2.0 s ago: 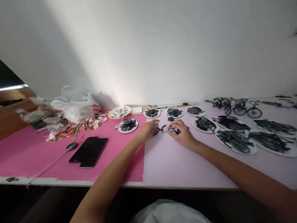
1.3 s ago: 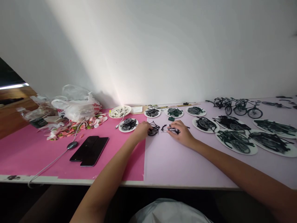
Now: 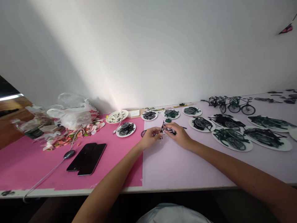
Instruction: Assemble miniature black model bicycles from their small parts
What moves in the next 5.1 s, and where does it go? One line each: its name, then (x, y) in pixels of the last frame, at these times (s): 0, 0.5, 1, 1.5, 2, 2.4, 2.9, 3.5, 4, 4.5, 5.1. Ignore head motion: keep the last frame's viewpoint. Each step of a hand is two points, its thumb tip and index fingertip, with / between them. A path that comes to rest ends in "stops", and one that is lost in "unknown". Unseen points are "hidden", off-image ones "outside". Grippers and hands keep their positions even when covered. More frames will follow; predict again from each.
left hand: (164, 134)/(163, 133) (164, 134)/(163, 132) (160, 134)/(163, 132) (159, 135)/(161, 133) (165, 135)/(161, 134) (163, 136)/(161, 136) (164, 136)/(162, 139) (158, 131)/(157, 136) stops
right hand: (166, 131)/(164, 128) (166, 130)/(164, 127) (166, 132)/(163, 130) (164, 134)/(162, 133) (165, 135)/(161, 134) (164, 136)/(161, 136) (164, 137)/(161, 137) (165, 135)/(165, 129) (165, 136)/(163, 132) (164, 136)/(163, 134) (164, 137)/(163, 134)

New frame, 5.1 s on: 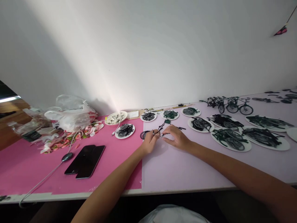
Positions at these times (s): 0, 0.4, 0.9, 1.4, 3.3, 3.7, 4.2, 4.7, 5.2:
left hand: (158, 133)/(157, 139) (160, 135)/(158, 140) (160, 134)/(159, 139) (161, 134)/(160, 139) (158, 133)/(160, 138) (158, 132)/(160, 138) (161, 136)/(161, 135) (158, 133)/(157, 132) (157, 130)/(157, 130)
right hand: (163, 139)/(162, 135) (163, 139)/(162, 139) (163, 139)/(163, 140) (163, 139)/(163, 141) (204, 204)/(189, 183) (167, 128)/(164, 121) (165, 131)/(163, 132) stops

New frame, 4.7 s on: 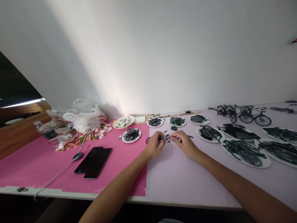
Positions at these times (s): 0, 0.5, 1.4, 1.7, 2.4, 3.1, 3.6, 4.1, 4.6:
left hand: (164, 140)/(163, 139) (164, 137)/(163, 137) (163, 137)/(163, 137) (162, 139)/(162, 136) (163, 138)/(165, 137) (166, 140)/(163, 146) (166, 141)/(163, 146) (160, 137)/(160, 146) (155, 135)/(159, 146)
right hand: (171, 138)/(170, 139) (171, 137)/(170, 139) (171, 138)/(169, 139) (171, 137)/(170, 139) (170, 138)/(169, 138) (171, 137)/(168, 138) (171, 137)/(168, 138) (171, 138)/(168, 138) (168, 143)/(167, 135)

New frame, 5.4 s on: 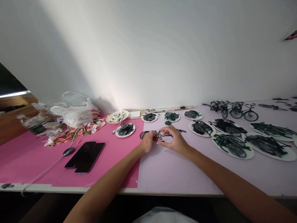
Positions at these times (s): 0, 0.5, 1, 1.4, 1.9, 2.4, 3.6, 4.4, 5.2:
left hand: (151, 131)/(160, 141) (160, 137)/(161, 130) (160, 137)/(161, 134) (161, 137)/(163, 135) (161, 137)/(163, 137) (159, 137)/(162, 136) (159, 139)/(161, 139) stops

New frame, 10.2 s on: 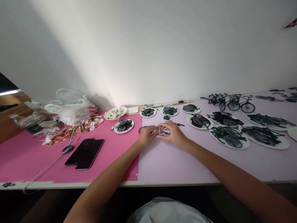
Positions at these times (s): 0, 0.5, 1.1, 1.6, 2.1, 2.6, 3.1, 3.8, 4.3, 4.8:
black miniature bicycle frame: (161, 131) (161, 129) (161, 131) (159, 128) (160, 131) (159, 131) (158, 129) (149, 124) stops
left hand: (159, 131)/(161, 132) (159, 129)/(159, 130) (160, 130)/(161, 130) (158, 127)/(158, 127) (156, 122)/(154, 126) (156, 123)/(154, 126) (155, 122)/(152, 125) (145, 118)/(144, 121) stops
right hand: (158, 135)/(157, 127) (159, 133)/(160, 119) (159, 135)/(158, 124) (161, 128)/(160, 121) (160, 129)/(161, 134) (160, 129)/(162, 135) (162, 126)/(164, 132) (177, 117)/(175, 118) (169, 131)/(170, 130) (167, 130)/(168, 130)

